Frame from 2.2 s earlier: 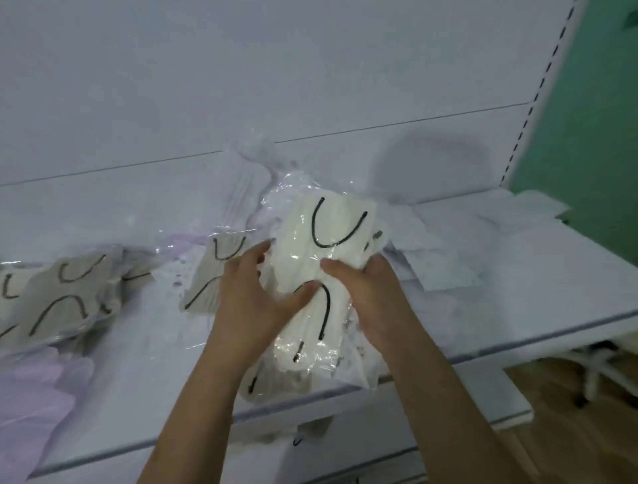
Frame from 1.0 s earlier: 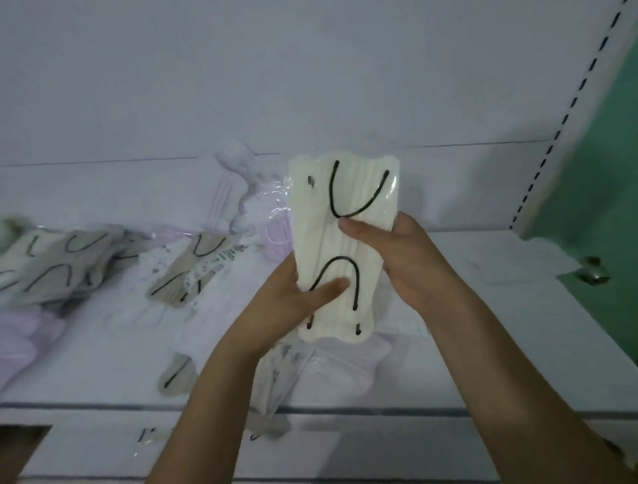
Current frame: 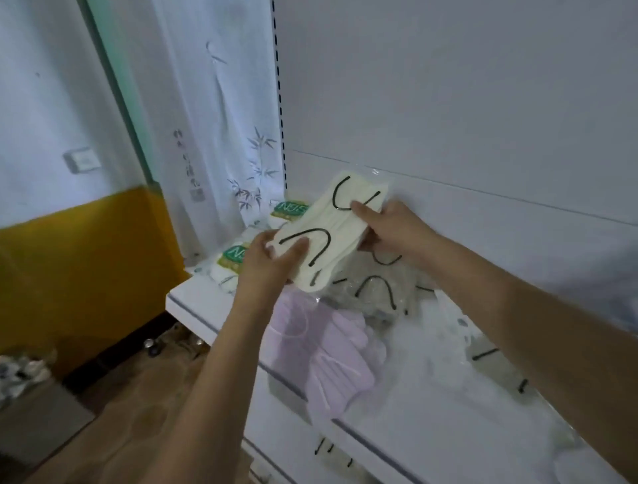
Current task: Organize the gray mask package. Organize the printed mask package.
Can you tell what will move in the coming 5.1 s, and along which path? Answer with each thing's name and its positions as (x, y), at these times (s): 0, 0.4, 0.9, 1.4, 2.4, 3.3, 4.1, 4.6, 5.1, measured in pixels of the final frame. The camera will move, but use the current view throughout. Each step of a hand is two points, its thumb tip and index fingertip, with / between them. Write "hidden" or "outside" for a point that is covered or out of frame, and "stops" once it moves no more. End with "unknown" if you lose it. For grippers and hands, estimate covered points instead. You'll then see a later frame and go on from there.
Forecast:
stack of white masks with black loops: (327, 226) (323, 246) stops
gray mask packet with black loops: (503, 367) (510, 362) (451, 283) (407, 272) (391, 269) stops
bunch of printed mask packets: hidden (431, 316) (448, 322) (465, 328) (382, 282) (382, 315) (458, 306) (486, 330) (477, 329)
pale lilac mask packet: hidden (633, 404) (633, 404) (633, 404) (633, 404) (633, 404) (633, 404) outside outside
left hand: (307, 238)/(287, 233) (385, 268)/(388, 255) (461, 286)/(462, 302) (422, 251)/(417, 231) (386, 257)/(391, 264) (380, 288)/(384, 287) (446, 290)/(453, 277) (474, 317)/(490, 301) (470, 314)/(483, 299)
right hand: (352, 202)/(352, 223) (446, 323)/(465, 284) (441, 337)/(441, 323) (466, 329)/(497, 321) (551, 243)/(546, 268) (469, 309)/(483, 291) (512, 294)/(513, 295) outside (629, 444)/outside

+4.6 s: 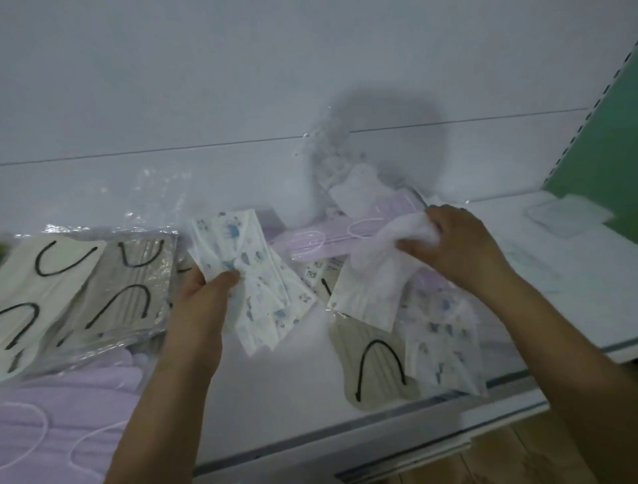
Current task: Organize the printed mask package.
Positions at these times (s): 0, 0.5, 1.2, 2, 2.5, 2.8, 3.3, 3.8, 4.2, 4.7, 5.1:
bunch of printed mask packets: (251, 279) (247, 282) (211, 307) (214, 301) (203, 314) (249, 330) (301, 301) (434, 329) (428, 271) (461, 242) (479, 275)
gray mask packet with black loops: (371, 354) (371, 354) (373, 324) (387, 287) (381, 273) stops
pale lilac mask packet: (384, 264) (452, 221) (452, 221) (452, 221) (452, 221) (452, 221) (452, 221) (452, 221) (452, 221) hidden hidden
left hand: (236, 275)/(238, 254) (233, 274)/(236, 255) (199, 295)/(200, 280) (202, 289)/(201, 273) (186, 297)/(188, 284) (218, 293)/(231, 292) (288, 279)/(292, 265) (457, 307)/(453, 289) (430, 264)/(425, 243) (457, 224)/(451, 215) (481, 256)/(464, 241)
right hand: (396, 244)/(421, 231) (360, 295)/(364, 277) (324, 270)/(350, 258) (356, 225)/(379, 194) (313, 321)/(318, 325) (305, 308)/(288, 308) (494, 397)/(475, 357) (454, 302)/(466, 286) (535, 275)/(530, 255) outside (490, 231)/(487, 236)

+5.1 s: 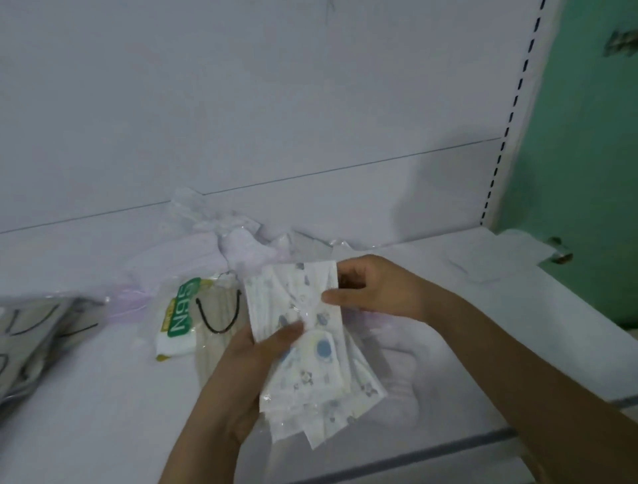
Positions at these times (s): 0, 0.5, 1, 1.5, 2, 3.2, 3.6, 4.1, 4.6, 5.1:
bunch of printed mask packets: (307, 344) (275, 342) (284, 346) (293, 327) (261, 341) (256, 337) (255, 333) (278, 323) (274, 333) (260, 334)
purple mask packet with white loops: hidden (424, 251) (473, 282) stops
left hand: (303, 323)/(298, 304) (263, 329)/(257, 309) (267, 328)/(262, 314) (287, 318)/(275, 303) (253, 335)/(246, 314) (244, 319)/(235, 303) (246, 319)/(232, 304) (248, 298)/(248, 287) (259, 319)/(247, 305) (246, 321)/(224, 305)
right hand: (321, 293)/(329, 295) (410, 220)/(414, 213) (363, 278)/(373, 284) (311, 289)/(321, 267) (374, 236)/(363, 231) (337, 246)/(338, 228) (353, 281)/(380, 264) (317, 269)/(325, 247) (369, 226)/(379, 224) (326, 282)/(350, 267)

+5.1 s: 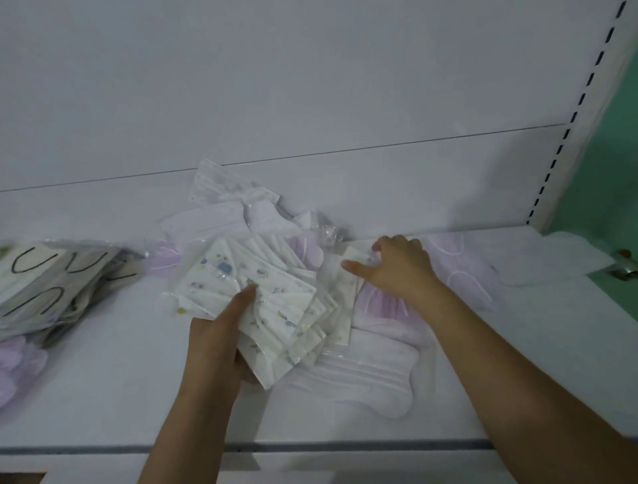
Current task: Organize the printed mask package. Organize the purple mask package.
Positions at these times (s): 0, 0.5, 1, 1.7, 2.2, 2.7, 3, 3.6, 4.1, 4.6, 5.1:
bunch of printed mask packets: (264, 299) (274, 298) (298, 296) (288, 282) (262, 259) (62, 340) (89, 305) (70, 312) stops
bunch of purple mask packets: (162, 257) (162, 257) (162, 257) (162, 257) (162, 257) (162, 257) (162, 257) (162, 257) (177, 269) (121, 200) (121, 238)
left hand: (255, 286)/(238, 269) (270, 281)/(255, 264) (268, 258)/(297, 247) (286, 276)/(274, 255) (278, 287)/(263, 255) (102, 356)/(89, 320) outside outside/(9, 323) (92, 328)/(123, 305) (110, 198)/(97, 174) (105, 234)/(116, 229)
right hand: (342, 262)/(371, 252) (391, 197)/(402, 186) (298, 275)/(294, 245) (319, 234)/(321, 208) (277, 244)/(266, 221) (61, 336)/(85, 298) (92, 287)/(137, 272) (140, 240)/(145, 233) (175, 265)/(173, 262) (100, 170)/(110, 173) (217, 220)/(227, 197)

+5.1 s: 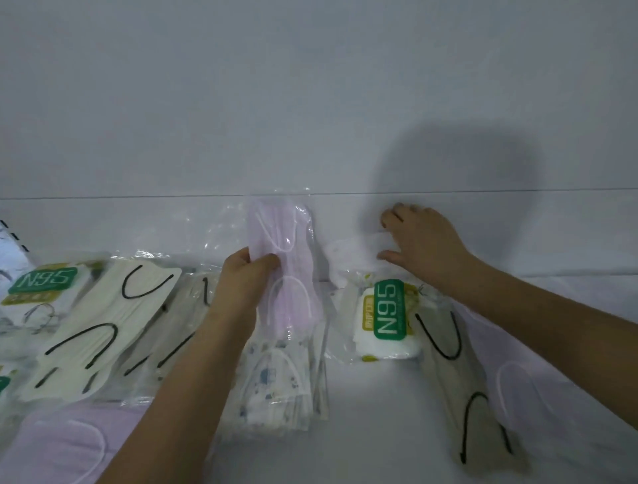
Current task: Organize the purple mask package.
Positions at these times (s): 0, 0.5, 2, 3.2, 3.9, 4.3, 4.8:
bunch of purple mask packets: (284, 267) (324, 259) (383, 296) (404, 278) (362, 266) (437, 274) (395, 297)
gray mask packet with black loops: (461, 384) (461, 384) (461, 384) (461, 384) (461, 384) (461, 384) (497, 380)
left hand: (278, 263)/(284, 257) (287, 222)/(317, 228) (387, 282)/(392, 274) (412, 256)/(409, 251) (365, 249)/(366, 254) (439, 227)/(444, 239) (402, 279)/(395, 266)
right hand: (380, 251)/(391, 227) (337, 248)/(349, 228) (549, 304)/(573, 331) (482, 219)/(460, 252) (529, 237)/(533, 234) (498, 201)/(496, 192) (477, 315)/(493, 301)

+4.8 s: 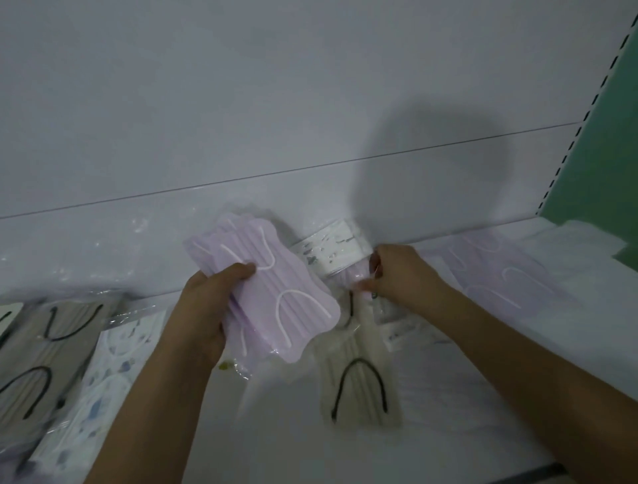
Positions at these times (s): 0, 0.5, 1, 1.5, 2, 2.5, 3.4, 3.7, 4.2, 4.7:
bunch of purple mask packets: (264, 287) (249, 276) (250, 281) (306, 282) (263, 301) (252, 360) (436, 326) (426, 321) (417, 324) (440, 337)
gray mask packet with black loops: (356, 354) (398, 302) (464, 283) stops
purple mask packet with white loops: (498, 271) (498, 271) (498, 271) (498, 271) (498, 271) hidden hidden (508, 250) (511, 233) (587, 190)
left hand: (252, 268)/(252, 256) (239, 251)/(233, 242) (242, 257)/(234, 247) (294, 250)/(303, 248) (250, 288)/(249, 278) (241, 308)/(252, 303) (403, 281)/(428, 290) (427, 295)/(406, 283) (413, 298)/(392, 281) (429, 302)/(410, 285)
right hand: (351, 289)/(369, 271) (389, 223)/(389, 229) (355, 290)/(376, 280) (326, 269)/(340, 244) (379, 369)/(397, 321) (392, 279)/(380, 282) (458, 272)/(460, 250) (525, 259)/(531, 238) (534, 250)/(532, 228) (610, 190)/(615, 168)

